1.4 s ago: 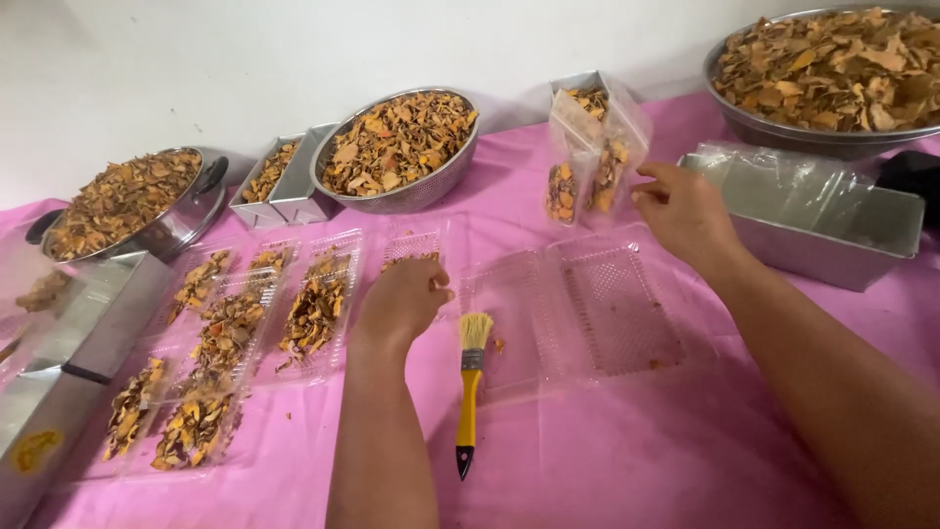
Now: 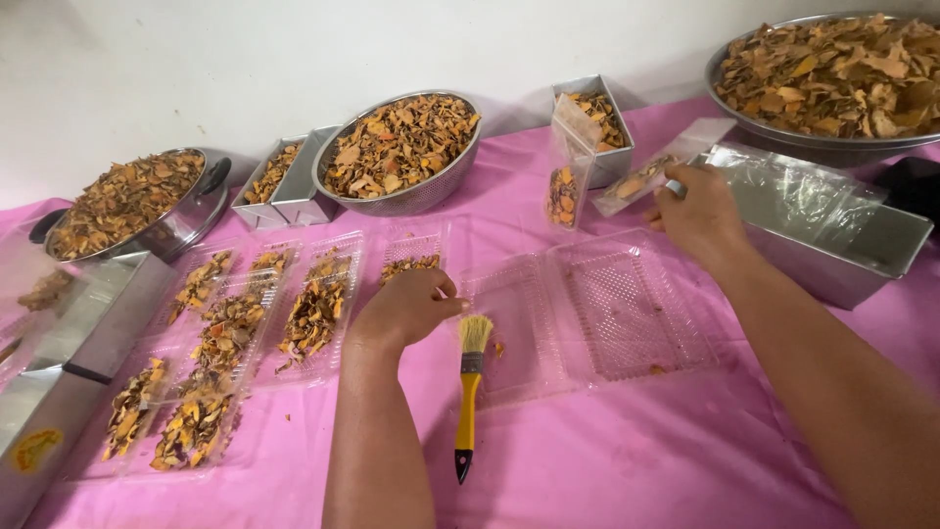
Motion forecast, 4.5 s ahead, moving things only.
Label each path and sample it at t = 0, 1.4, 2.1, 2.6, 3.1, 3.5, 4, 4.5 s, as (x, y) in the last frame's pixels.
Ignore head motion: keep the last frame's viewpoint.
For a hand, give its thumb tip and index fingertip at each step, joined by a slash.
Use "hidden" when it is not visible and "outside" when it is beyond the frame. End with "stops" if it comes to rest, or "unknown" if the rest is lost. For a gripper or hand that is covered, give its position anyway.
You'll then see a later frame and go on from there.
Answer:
yellow-handled paintbrush: (468, 394) (468, 394) (468, 394) (468, 394) (468, 394) (468, 394) (480, 398) (515, 289)
zip bag of dried slices: (661, 168) (606, 159) stops
left hand: (465, 310)/(454, 299) (410, 302)/(422, 291) (436, 290)/(445, 284) (436, 304)/(442, 299) (423, 292)/(433, 289) (372, 311)/(415, 268) (398, 308)/(420, 282) (378, 308)/(412, 270)
right hand: (654, 199)/(654, 179) (632, 177)/(630, 178) (554, 466)/(518, 449) (623, 360)/(597, 358) (589, 470)/(536, 470) (492, 474)/(455, 429) (480, 455)/(477, 456) (536, 293)/(516, 266)

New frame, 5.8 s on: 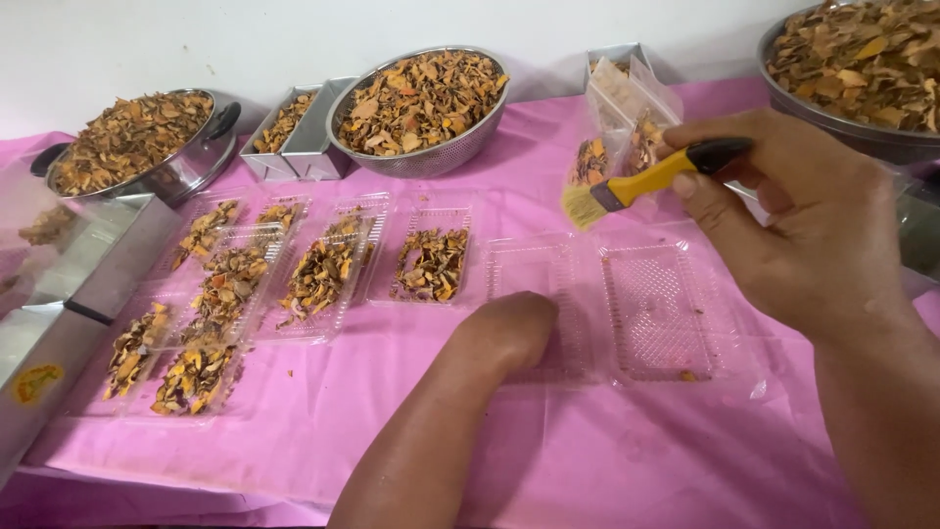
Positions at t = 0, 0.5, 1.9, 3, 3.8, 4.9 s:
yellow-handled paintbrush: (649, 181) (646, 184) (695, 362) (734, 394) (737, 416) (516, 270)
empty clear clamshell container: (595, 312) (595, 312) (595, 312) (617, 320) (612, 298) (425, 248)
clear clamshell container of dried slices: (275, 281) (275, 281) (275, 281) (275, 281) (269, 322) (197, 380)
left hand: (518, 348)/(528, 355) (460, 250)/(482, 251) (413, 367)/(418, 317) (262, 360)/(265, 322) (227, 384)/(264, 352) (167, 448)/(195, 420)
right hand: (677, 177)/(671, 135) (666, 179)/(656, 149) (621, 359)/(603, 383) (611, 411)/(590, 365) (628, 381)/(619, 381) (408, 301)/(392, 268)

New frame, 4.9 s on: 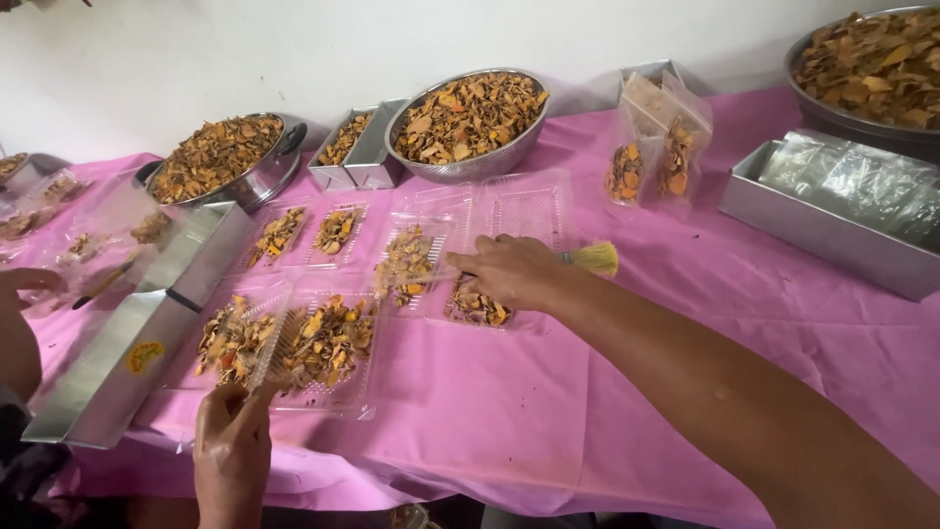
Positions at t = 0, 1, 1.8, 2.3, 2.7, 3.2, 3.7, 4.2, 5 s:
yellow-handled paintbrush: (558, 260) (608, 246) (725, 203) (725, 202) (706, 210) (673, 271) (618, 275) (641, 258) (639, 311)
clear clamshell container of dried slices: (286, 345) (442, 428) (663, 348) (640, 314) (651, 306) (695, 334) (699, 331) (706, 333) (711, 333)
left hand: (253, 409)/(278, 385) (426, 484)/(430, 491) (679, 435)/(672, 429) (677, 397)/(665, 382) (569, 291)/(566, 302) (554, 376)/(544, 328) (580, 376)/(569, 332) (577, 369)/(570, 337) (577, 368)/(578, 340)
right hand: (461, 286)/(446, 258) (493, 259)/(478, 226) (678, 198)/(664, 160) (702, 213)/(675, 182) (726, 186)/(710, 181) (667, 273)/(665, 270) (620, 280)/(606, 275) (642, 250)/(634, 253) (644, 313)/(630, 309)

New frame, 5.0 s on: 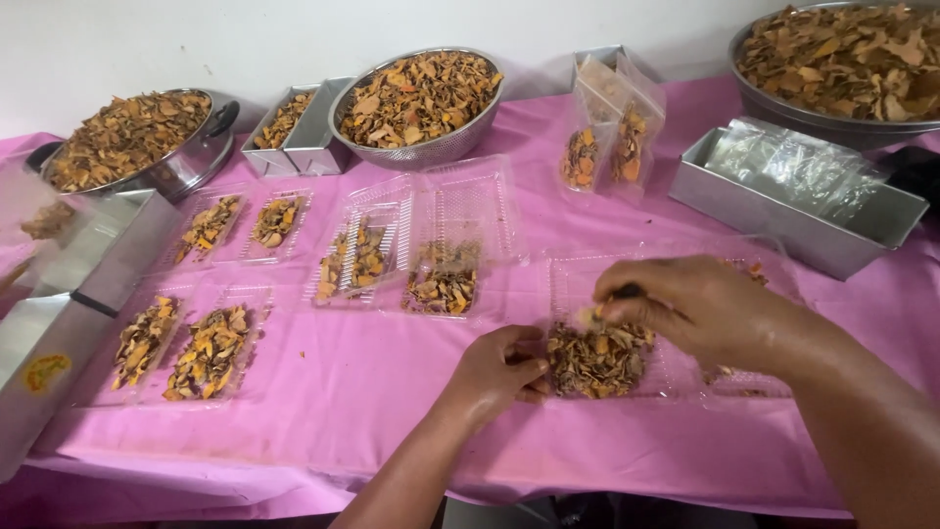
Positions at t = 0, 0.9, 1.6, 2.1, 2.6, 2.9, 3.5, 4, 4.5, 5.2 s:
yellow-handled paintbrush: (607, 306) (609, 266) (614, 285) (702, 218) (700, 218) (626, 223) (695, 205) (682, 218) (674, 224) (668, 231)
clear clamshell container of dried slices: (677, 326) (679, 321) (678, 318) (633, 324) stops
small dried orange slice: hidden hidden hidden hidden hidden (567, 261) (560, 245) (566, 266) (571, 284) (571, 284)
left hand: (544, 365)/(544, 335) (541, 358)/(537, 330) (541, 356)/(532, 326) (584, 354)/(595, 365) (570, 299)/(593, 285) (558, 270)/(565, 238) (553, 252)/(550, 223) (555, 289)/(572, 274) (481, 258)/(492, 264) (527, 322)/(534, 342)
right hand: (613, 308)/(597, 303) (601, 266)/(598, 271) (615, 264)/(606, 267) (754, 151)/(725, 176) (730, 167)/(718, 187) (646, 188)/(634, 202) (728, 169)/(732, 171) (709, 181)/(714, 185) (701, 186)/(703, 189) (692, 193)/(697, 196)

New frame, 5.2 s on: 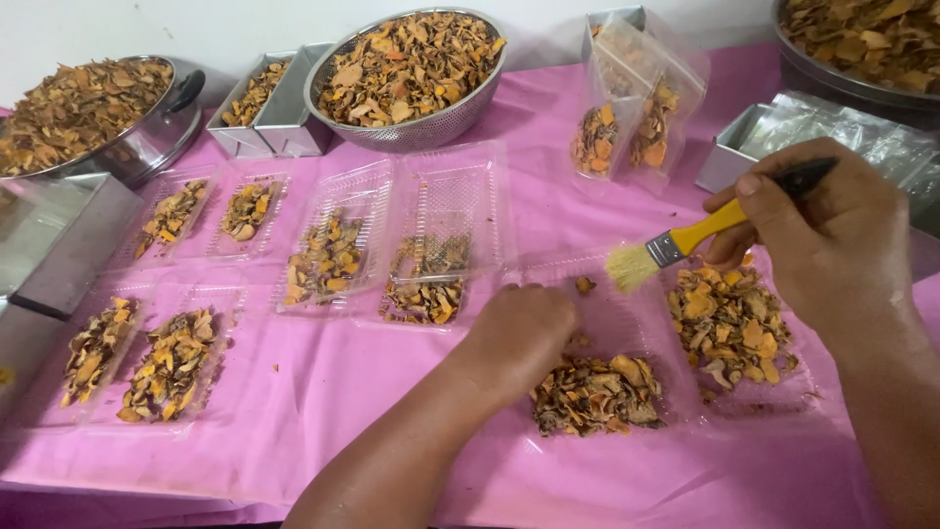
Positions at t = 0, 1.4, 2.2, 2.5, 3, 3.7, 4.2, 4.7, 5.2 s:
yellow-handled paintbrush: (711, 226) (697, 214) (705, 224) (704, 226) (747, 190) (718, 215) (712, 221) stops
left hand: (533, 326)/(541, 349) (564, 250)/(555, 207) (538, 330)/(553, 324) (522, 312)/(535, 330) (574, 260)/(578, 256) (548, 302)/(558, 278) (552, 345)/(557, 356) (571, 254)/(571, 259) (542, 299)/(565, 286)
right hand: (744, 180)/(750, 184) (745, 184)/(749, 178) (738, 188)/(745, 187) (739, 189)/(745, 188) (829, 150)/(838, 144) (758, 170)/(757, 180) (749, 181)/(756, 182) (761, 185)/(762, 180) (750, 176)/(753, 180)

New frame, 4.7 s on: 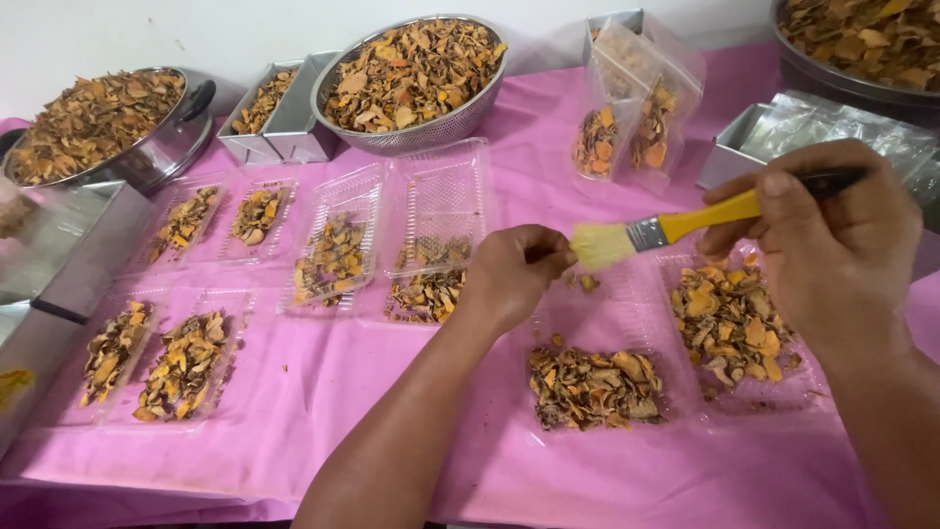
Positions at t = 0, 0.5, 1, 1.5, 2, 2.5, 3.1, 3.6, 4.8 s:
yellow-handled paintbrush: (709, 216) (708, 217) (715, 216) (713, 220) (737, 222) (753, 206) (710, 218) (711, 219) (719, 216)
left hand: (576, 253)/(575, 258) (547, 299)/(571, 286) (562, 362)/(554, 376) (622, 375)/(620, 379) (598, 295)/(587, 280) (578, 266)/(583, 266) (556, 272)/(547, 288) (523, 327)/(535, 346) (621, 422)/(655, 404)
right hand: (761, 182)/(761, 178) (750, 174)/(753, 178) (755, 171)/(759, 177) (751, 175)/(761, 176) (826, 191)/(812, 189) (847, 142)/(836, 154) (749, 180)/(754, 178) (749, 183)/(757, 183) (760, 172)/(763, 180)

